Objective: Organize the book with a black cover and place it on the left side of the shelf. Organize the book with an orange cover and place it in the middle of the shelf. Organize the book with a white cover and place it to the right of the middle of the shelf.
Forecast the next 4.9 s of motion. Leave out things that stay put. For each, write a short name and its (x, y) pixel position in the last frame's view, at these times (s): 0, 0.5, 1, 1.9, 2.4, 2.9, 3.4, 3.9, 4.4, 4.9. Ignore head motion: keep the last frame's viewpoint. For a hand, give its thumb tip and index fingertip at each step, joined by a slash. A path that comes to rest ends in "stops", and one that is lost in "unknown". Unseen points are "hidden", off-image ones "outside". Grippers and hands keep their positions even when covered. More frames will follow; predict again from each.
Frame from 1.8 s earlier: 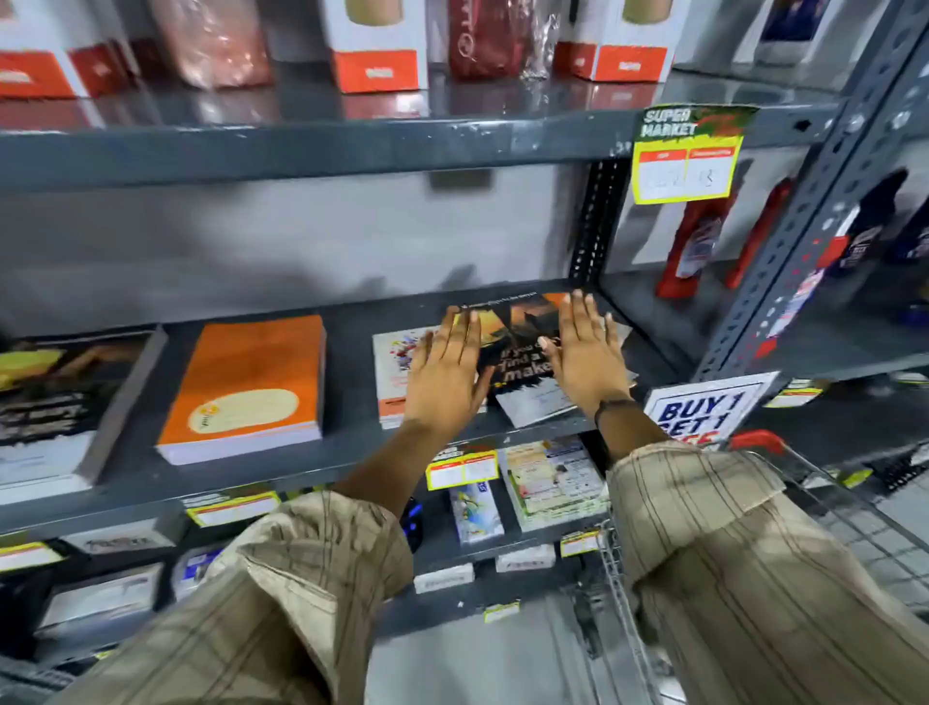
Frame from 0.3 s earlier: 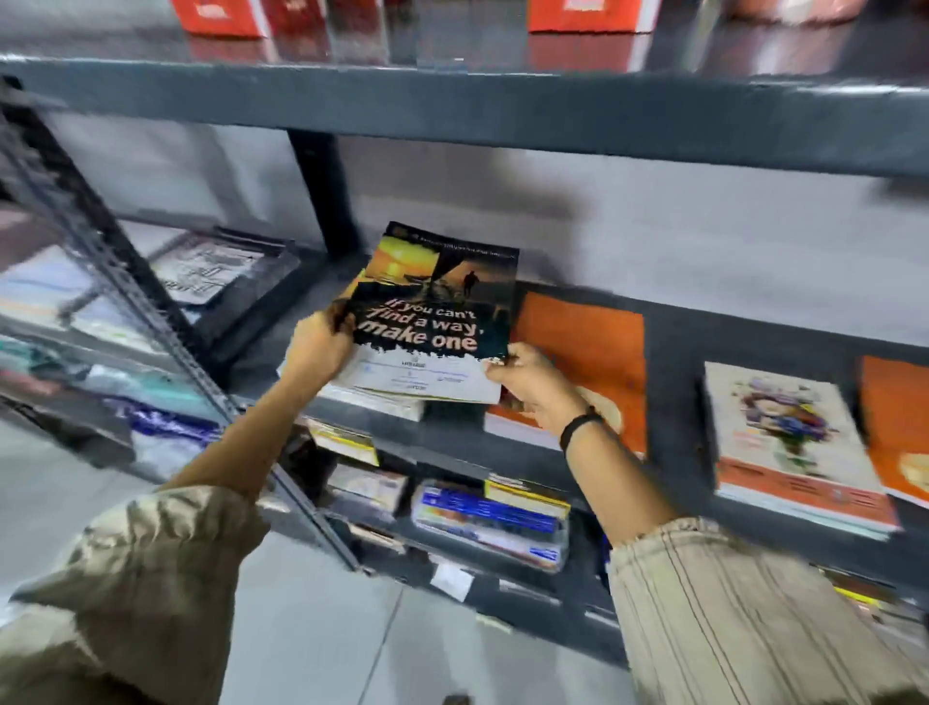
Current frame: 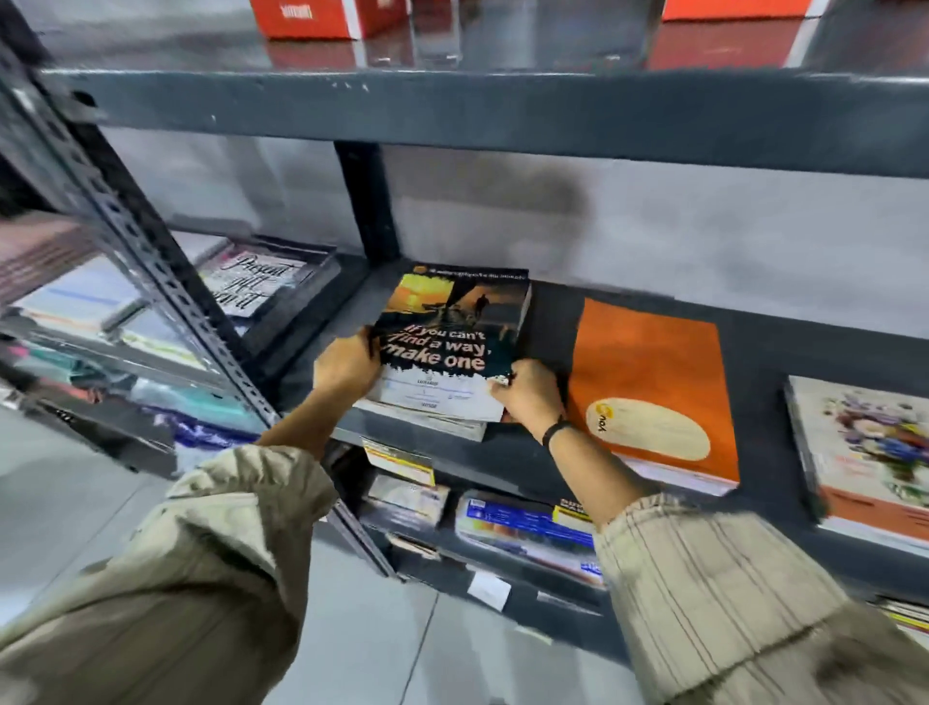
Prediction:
orange notebook with oval label: outside outside outside outside (651, 383) (634, 384) stops
left hand: (376, 337)/(367, 341) (600, 328)/(594, 317) outside (804, 345)/(821, 340) (576, 361)/(553, 366) outside/(905, 411) outside outside/(909, 411) outside outside
right hand: (486, 382)/(505, 389) (740, 354)/(722, 354) outside outside (671, 387)/(706, 407) outside outside outside outside outside

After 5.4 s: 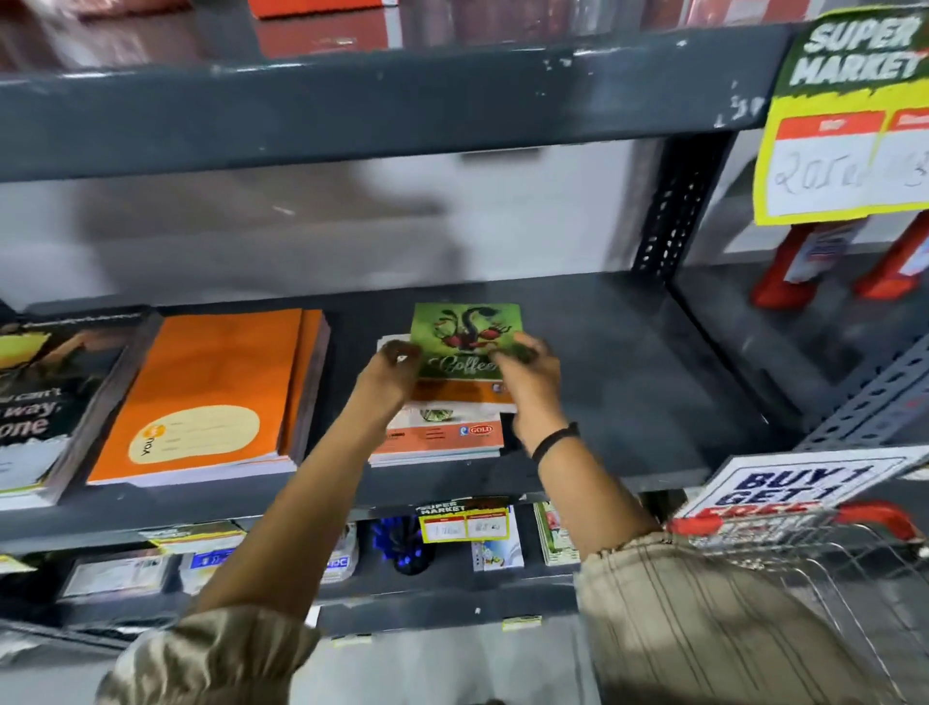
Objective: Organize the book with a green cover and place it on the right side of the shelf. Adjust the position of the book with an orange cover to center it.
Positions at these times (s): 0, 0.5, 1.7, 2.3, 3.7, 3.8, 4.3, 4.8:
white notebook with flower bouquet cover: (433, 417) (417, 436) hidden hidden hidden hidden hidden hidden
green Coffee notebook: (466, 353) (435, 367) (432, 382) (441, 381) stops
left hand: (420, 353)/(423, 349) (404, 461)/(383, 395) (390, 453)/(373, 419) (209, 443)/(194, 432) (126, 472)/(120, 432) (129, 480)/(119, 433) (130, 478)/(121, 437) outside
right hand: (486, 348)/(507, 332) (446, 458)/(461, 375) (469, 448)/(480, 405) (303, 433)/(315, 392) (255, 465)/(283, 421) (254, 467)/(280, 421) (251, 469)/(282, 422) (40, 464)/(63, 423)

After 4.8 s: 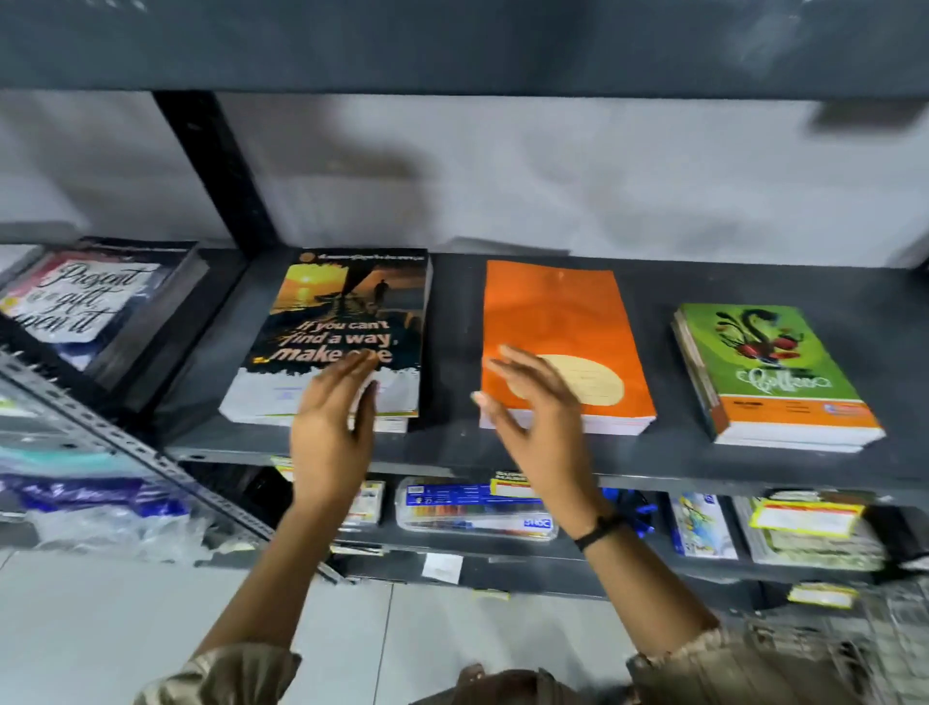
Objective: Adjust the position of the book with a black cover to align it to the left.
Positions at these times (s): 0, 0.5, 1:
left hand: (372, 385)/(373, 359) (260, 418)/(243, 381) (258, 418)/(244, 378)
right hand: (479, 395)/(487, 359) (366, 424)/(389, 378) (372, 422)/(391, 376)

